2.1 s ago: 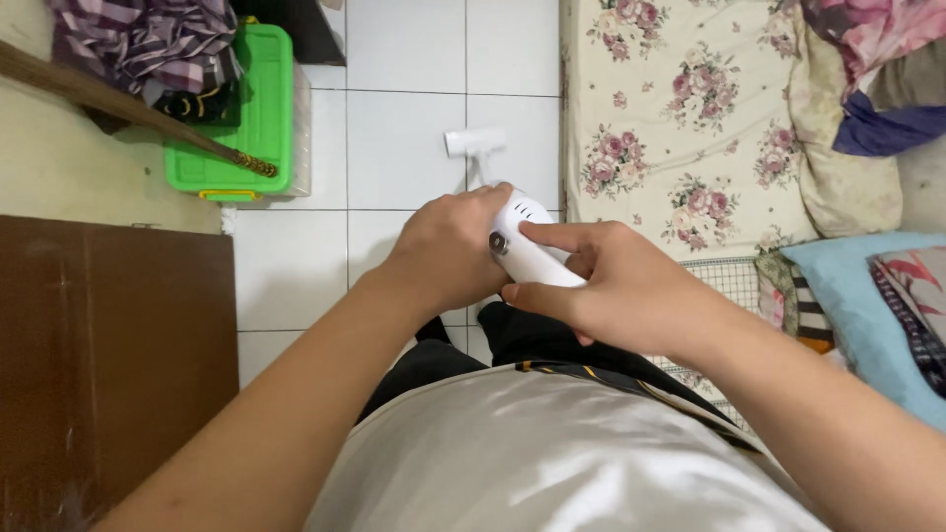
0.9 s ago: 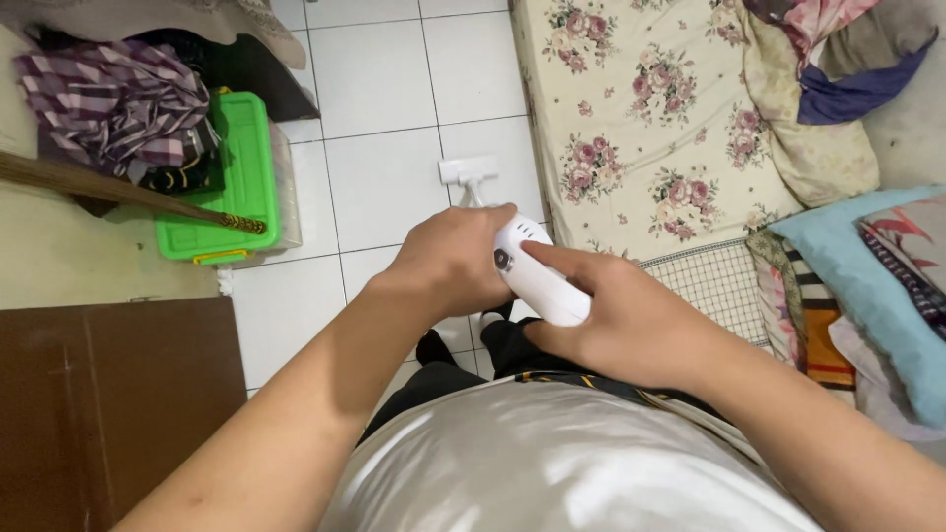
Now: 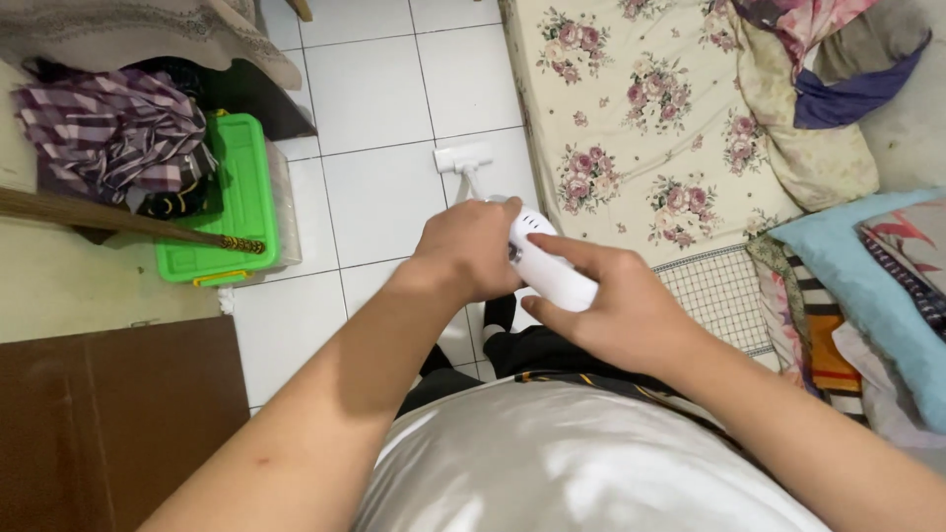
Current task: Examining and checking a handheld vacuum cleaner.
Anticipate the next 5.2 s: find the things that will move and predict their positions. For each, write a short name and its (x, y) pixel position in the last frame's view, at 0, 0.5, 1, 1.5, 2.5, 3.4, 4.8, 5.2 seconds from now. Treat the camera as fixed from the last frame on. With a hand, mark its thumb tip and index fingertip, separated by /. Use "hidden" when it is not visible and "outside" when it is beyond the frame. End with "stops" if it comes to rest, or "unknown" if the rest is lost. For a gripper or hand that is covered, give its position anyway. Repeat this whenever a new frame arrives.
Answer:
white stick vacuum cleaner: (528, 235) (531, 225) (532, 226) (531, 243) (514, 310) (649, 367) (720, 420) (708, 509)
left hand: (523, 275)/(515, 226) (528, 268)/(518, 213) (534, 264)/(521, 215) (529, 284)/(512, 216) (499, 400)/(513, 290) (638, 439)/(631, 333) (746, 479)/(704, 414) (717, 516)/(698, 469)
right hand: (532, 308)/(533, 243) (537, 302)/(536, 239) (540, 300)/(533, 235) (540, 327)/(527, 253) (545, 408)/(529, 322) (682, 461)/(657, 376) (765, 514)/(729, 429) outside/(715, 516)

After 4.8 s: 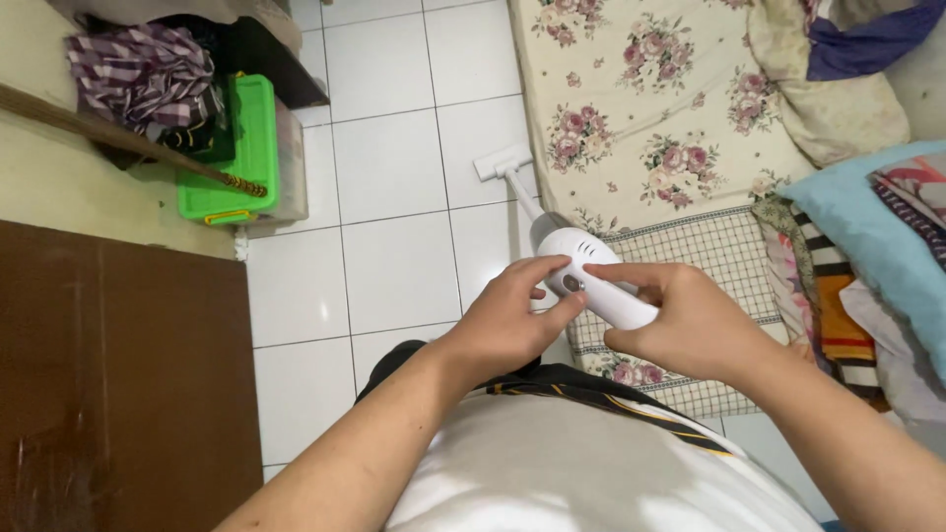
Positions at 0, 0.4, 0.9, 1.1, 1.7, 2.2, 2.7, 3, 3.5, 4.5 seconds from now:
white stick vacuum cleaner: (571, 251) (536, 322) (497, 437) (494, 483) (525, 488) (577, 486) (618, 509) (616, 497) (587, 501) outside
left hand: (583, 299)/(568, 258) (538, 321)/(544, 296) (500, 460)/(507, 401) (493, 515)/(507, 448) (507, 514)/(521, 455) (573, 514)/(562, 440) outside/(596, 476) outside/(587, 463) outside/(572, 473) outside/(484, 485)
right hand: (603, 336)/(588, 269) (552, 411)/(551, 336) outside/(514, 453) outside/(518, 505) outside/(547, 507) outside/(593, 510) outside outside/(642, 516) outside/(610, 516) outside

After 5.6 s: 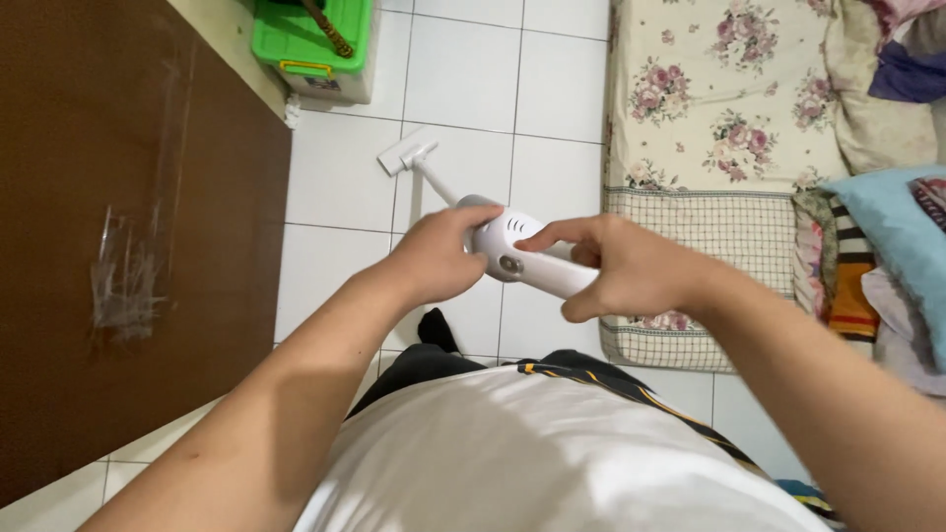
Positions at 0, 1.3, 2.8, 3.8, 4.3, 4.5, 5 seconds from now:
white stick vacuum cleaner: (506, 233) (454, 200) (422, 270) (360, 400) (340, 428) (324, 438) (317, 428)
left hand: (478, 257)/(499, 212) (452, 238)/(437, 185) (439, 311)/(402, 262) (364, 442)/(356, 375) (350, 490)/(322, 403) (352, 501)/(309, 405) (357, 498)/(307, 392)
right hand: (573, 315)/(524, 251) (534, 254)/(471, 211) (516, 325)/(438, 293) (420, 481)/(384, 419) (394, 507)/(364, 441) (381, 514)/(353, 450) (370, 499)/(344, 442)

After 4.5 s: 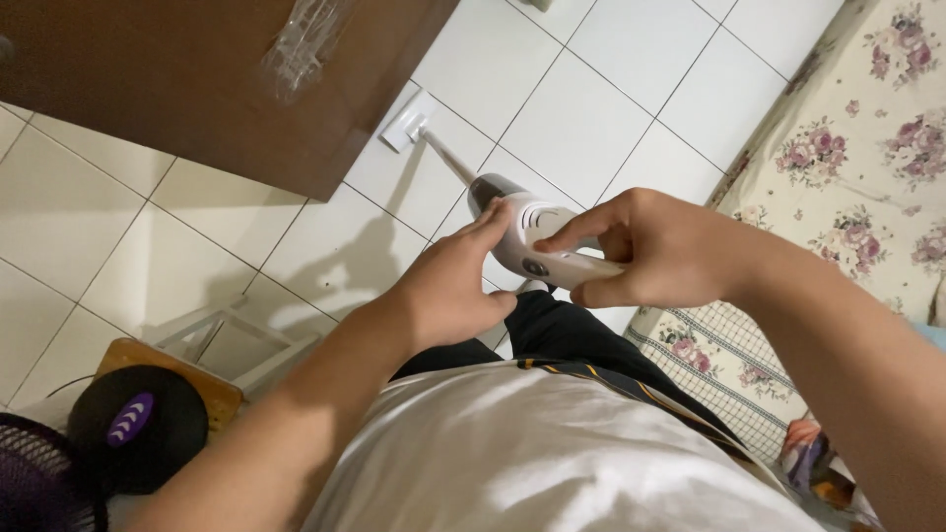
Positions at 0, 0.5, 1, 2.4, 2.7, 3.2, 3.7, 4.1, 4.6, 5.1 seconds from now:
white stick vacuum cleaner: (526, 226) (527, 213) (542, 204) (643, 289) (704, 340) (733, 387) (773, 441) (801, 497) (833, 489) (811, 424)
left hand: (509, 296)/(505, 198) (519, 295)/(511, 185) (526, 300)/(523, 174) (637, 359)/(624, 261) (698, 412)/(686, 308) (696, 438)/(719, 348) (727, 479)/(759, 415) outside/(785, 478) outside/(804, 459) (738, 478)/(790, 384)
right hand: (579, 303)/(546, 250) (576, 286)/(545, 237) (578, 279)/(553, 230) (658, 365)/(644, 318) (713, 419)/(703, 370) (747, 462)/(731, 410) (777, 512)/(760, 464) outside/(779, 517) outside/(820, 510) (793, 498)/(805, 446)

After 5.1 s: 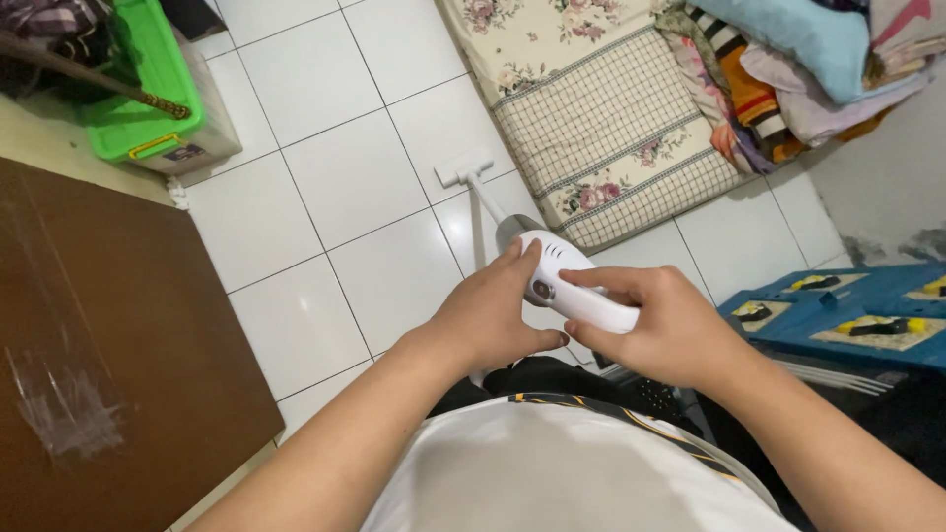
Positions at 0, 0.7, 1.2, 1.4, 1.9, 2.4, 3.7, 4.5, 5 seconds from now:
white stick vacuum cleaner: (548, 259) (485, 173) outside outside outside outside outside outside outside
left hand: (559, 348)/(527, 240) (500, 252)/(476, 169) (487, 27)/outside outside outside outside outside outside outside
right hand: (575, 333)/(563, 277) (509, 232)/(505, 191) (502, 23)/outside outside outside outside outside outside outside

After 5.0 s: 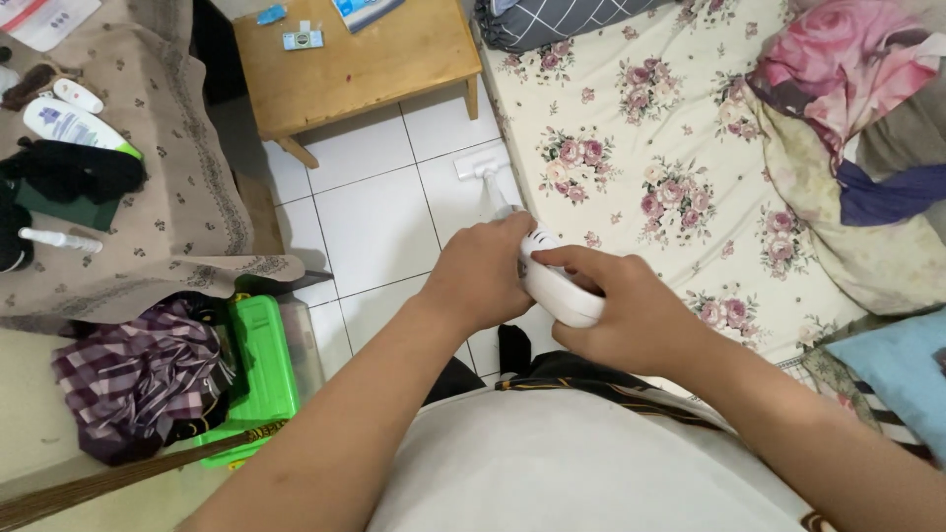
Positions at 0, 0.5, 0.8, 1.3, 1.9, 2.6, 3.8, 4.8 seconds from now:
white stick vacuum cleaner: (537, 244) (536, 246) (548, 260) (545, 267) (541, 262) (521, 282) (481, 379) (472, 367)
left hand: (529, 283)/(530, 240) (537, 278)/(528, 239) (537, 295)/(536, 254) (536, 304)/(534, 261) (539, 299)/(531, 258) (529, 323)/(523, 261) (484, 427)/(483, 374) (463, 414)/(462, 356)
right hand: (564, 326)/(537, 261) (564, 324)/(537, 257) (582, 346)/(546, 272) (585, 353)/(546, 281) (577, 347)/(545, 279) (551, 371)/(524, 290) (520, 499)/(488, 407) (503, 481)/(476, 384)

